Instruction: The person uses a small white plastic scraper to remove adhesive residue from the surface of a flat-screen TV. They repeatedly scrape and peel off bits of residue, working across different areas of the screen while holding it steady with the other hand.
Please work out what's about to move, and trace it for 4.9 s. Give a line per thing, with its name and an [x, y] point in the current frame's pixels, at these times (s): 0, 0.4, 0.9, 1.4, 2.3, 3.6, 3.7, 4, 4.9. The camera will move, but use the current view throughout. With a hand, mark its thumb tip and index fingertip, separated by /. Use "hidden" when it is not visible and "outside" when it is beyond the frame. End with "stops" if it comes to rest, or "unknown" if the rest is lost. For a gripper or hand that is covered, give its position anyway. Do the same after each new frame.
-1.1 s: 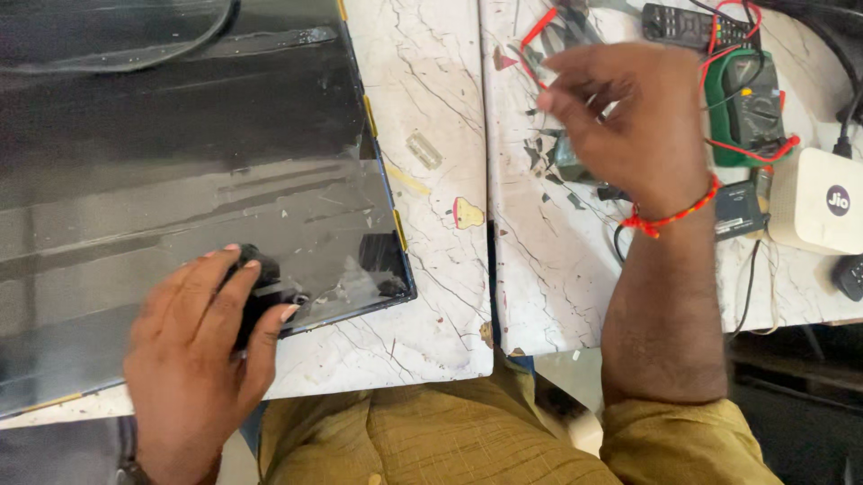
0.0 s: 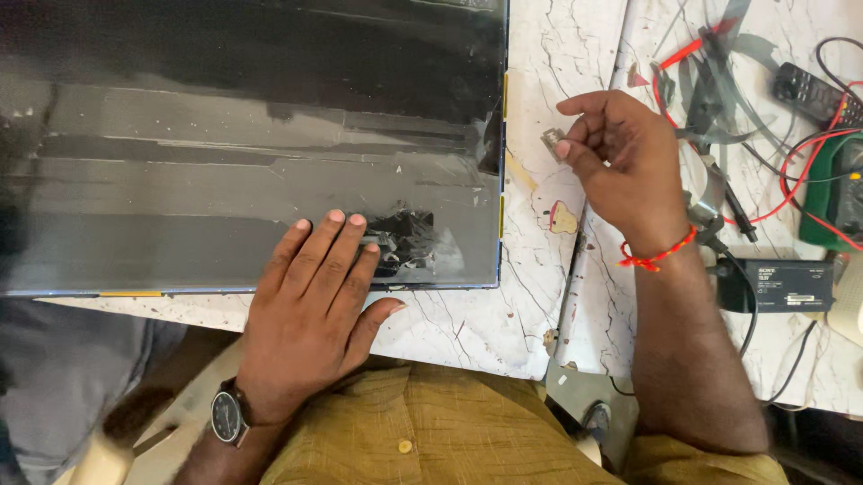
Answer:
silver double-edge razor blade: [556, 143] [512, 163] [416, 158] [419, 161] [413, 166] [420, 166] [420, 166] [419, 166] [414, 181]
left hand: [401, 304]/[370, 249] [392, 299]/[365, 248] [385, 304]/[360, 253] [389, 302]/[361, 254] [393, 302]/[364, 254] [389, 298]/[362, 251] [391, 299]/[364, 251] [389, 298]/[361, 252] [377, 301]/[353, 252]
right hand: [561, 146]/[560, 121] [520, 165]/[516, 154] [435, 150]/[422, 145] [430, 151]/[421, 145] [431, 154]/[421, 157] [435, 162]/[431, 155] [437, 161]/[435, 155] [438, 159]/[438, 159] [434, 170]/[429, 169]

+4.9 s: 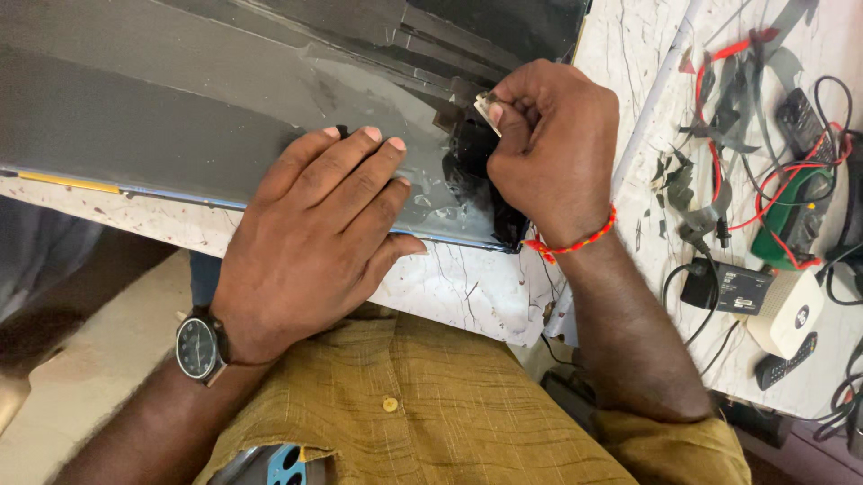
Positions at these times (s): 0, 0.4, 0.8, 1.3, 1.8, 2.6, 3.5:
silver double-edge razor blade: [487, 113] [493, 117] [528, 105] [571, 81] [566, 82] [527, 99] [499, 103]
left hand: [422, 249]/[402, 185] [434, 262]/[410, 195] [453, 251]/[428, 193] [543, 176]/[550, 121] [522, 160]/[527, 128] [507, 174]/[510, 119] [469, 183]/[462, 116]
right hand: [505, 106]/[503, 104] [511, 114]/[510, 116] [534, 97]/[539, 96] [577, 72]/[581, 69] [569, 73]/[574, 72] [536, 96]/[540, 97] [514, 94]/[515, 97]

